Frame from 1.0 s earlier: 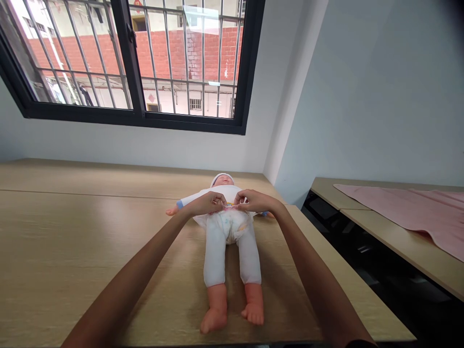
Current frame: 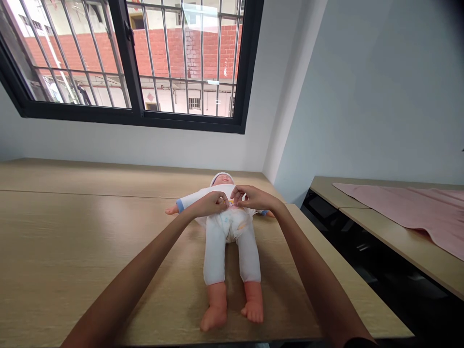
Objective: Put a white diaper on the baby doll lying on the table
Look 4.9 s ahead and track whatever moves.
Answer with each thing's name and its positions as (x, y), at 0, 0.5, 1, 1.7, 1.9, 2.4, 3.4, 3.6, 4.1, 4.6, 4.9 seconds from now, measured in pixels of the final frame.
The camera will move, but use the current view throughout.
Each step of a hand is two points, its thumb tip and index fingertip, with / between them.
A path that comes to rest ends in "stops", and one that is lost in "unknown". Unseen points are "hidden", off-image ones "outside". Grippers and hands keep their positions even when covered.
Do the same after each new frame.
right hand: (238, 205)/(232, 201) (234, 207)/(232, 203) (232, 206)/(233, 202) (225, 203)/(231, 201) (230, 206)/(234, 202) (240, 207)/(235, 202) (238, 207)/(238, 201) (240, 206)/(241, 201) (234, 207)/(232, 203) stops

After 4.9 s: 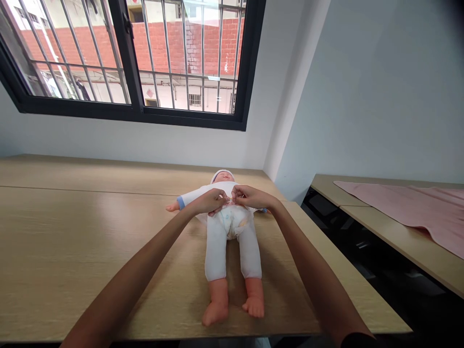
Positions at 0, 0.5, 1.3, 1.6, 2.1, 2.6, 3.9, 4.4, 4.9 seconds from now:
left hand: (226, 203)/(225, 208) (229, 202)/(223, 206) (227, 202)/(227, 205) (226, 204)/(226, 203) (225, 204)/(226, 206) (227, 203)/(226, 202) (230, 195)/(223, 201) (213, 190)/(209, 206) (216, 174)/(213, 180)

